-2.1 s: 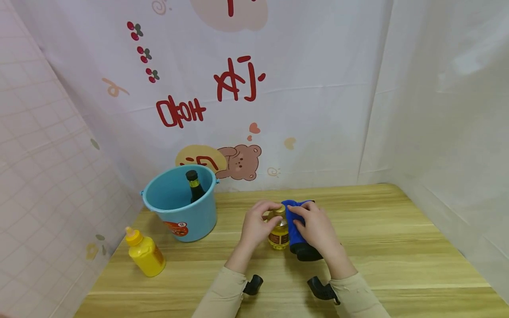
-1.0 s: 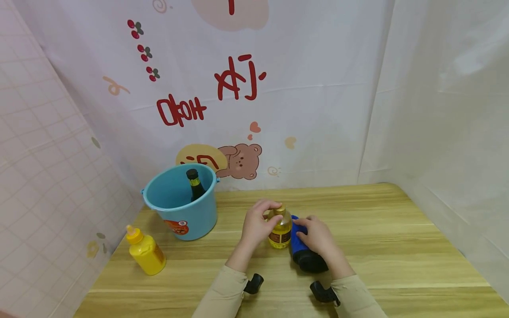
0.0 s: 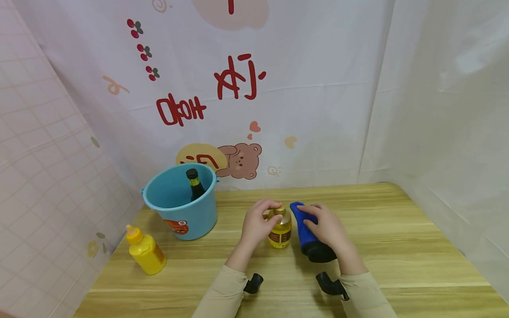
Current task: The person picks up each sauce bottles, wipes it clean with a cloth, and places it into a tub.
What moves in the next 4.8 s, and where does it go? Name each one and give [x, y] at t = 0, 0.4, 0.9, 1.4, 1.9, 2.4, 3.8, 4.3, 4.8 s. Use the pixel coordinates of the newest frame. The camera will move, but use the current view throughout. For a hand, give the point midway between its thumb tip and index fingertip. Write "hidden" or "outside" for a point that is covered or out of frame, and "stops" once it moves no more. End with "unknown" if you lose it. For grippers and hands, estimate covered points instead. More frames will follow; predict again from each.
blue and black cloth: [310, 232] [301, 228] [300, 229] [302, 234] [302, 239] [301, 245] [319, 237] [326, 235] [329, 234]
right hand: [303, 216] [294, 211] [292, 215] [296, 217] [297, 222] [296, 229] [312, 219] [320, 218] [325, 217]

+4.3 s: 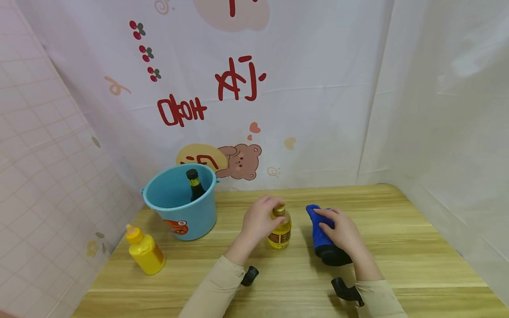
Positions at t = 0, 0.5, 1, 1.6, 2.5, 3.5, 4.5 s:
clear bottle of golden oil: [279, 230] [279, 229] [277, 227] [255, 205] [180, 174] [172, 185] [177, 195]
left hand: [286, 212] [285, 212] [280, 208] [255, 186] [171, 148] [167, 166] [173, 180]
right hand: [320, 218] [324, 217] [328, 215] stops

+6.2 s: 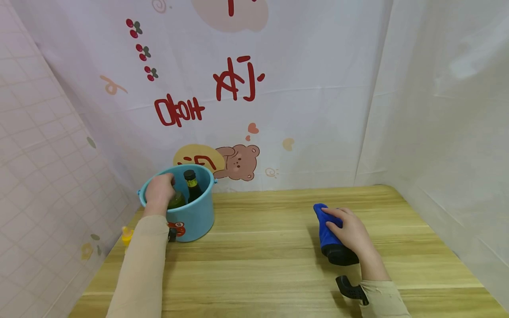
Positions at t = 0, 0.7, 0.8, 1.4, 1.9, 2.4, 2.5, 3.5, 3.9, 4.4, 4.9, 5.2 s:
yellow squeeze bottle: [128, 239] [128, 239] [128, 239] [128, 239] [128, 239] [128, 239] [128, 239] [144, 254] [144, 254] [160, 251] [201, 243] [226, 238]
left hand: [172, 189] [176, 180] [177, 178] [179, 184] [171, 196] [138, 203] [132, 208] [132, 232] [131, 233] [150, 229] [197, 221] [224, 216]

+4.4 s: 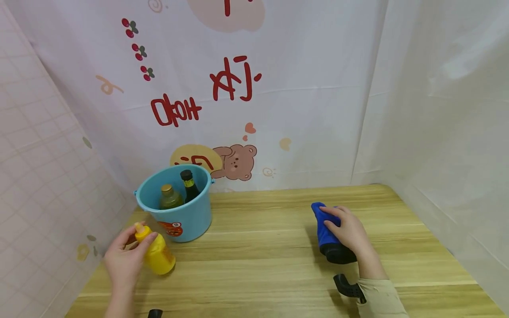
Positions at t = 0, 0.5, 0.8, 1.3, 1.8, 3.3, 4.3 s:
yellow squeeze bottle: [157, 251] [198, 243] [223, 238] [248, 231] [264, 230] [270, 229] [270, 229]
blue and black cloth: [330, 233] [330, 233] [330, 233] [329, 233] [328, 233] [321, 232] [294, 225]
left hand: [147, 229] [194, 221] [221, 216] [251, 209] [268, 210] [273, 208] [273, 210]
right hand: [325, 216] [325, 216] [325, 216] [324, 216] [323, 217] [316, 215] [288, 210]

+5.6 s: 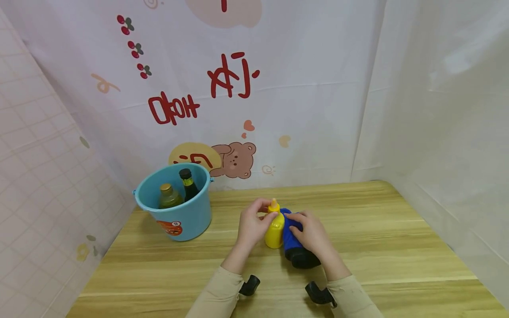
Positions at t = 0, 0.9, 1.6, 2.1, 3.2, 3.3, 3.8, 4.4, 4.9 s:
blue and black cloth: [296, 239] [306, 240] [294, 228] [295, 233] [296, 247] [297, 246] [307, 235] [308, 231] [305, 226]
right hand: [289, 223] [298, 223] [287, 212] [287, 218] [289, 232] [290, 231] [301, 218] [303, 213] [298, 209]

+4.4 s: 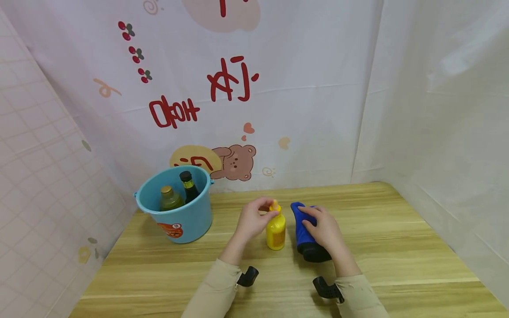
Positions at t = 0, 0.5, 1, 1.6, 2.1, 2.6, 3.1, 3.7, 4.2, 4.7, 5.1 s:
blue and black cloth: [308, 232] [304, 227] [295, 229] [295, 233] [296, 234] [297, 238] [298, 248] [305, 233] [296, 234] [297, 236] [297, 239]
right hand: [302, 215] [298, 211] [289, 213] [287, 218] [287, 219] [290, 222] [291, 233] [297, 216] [288, 217] [288, 221] [290, 222]

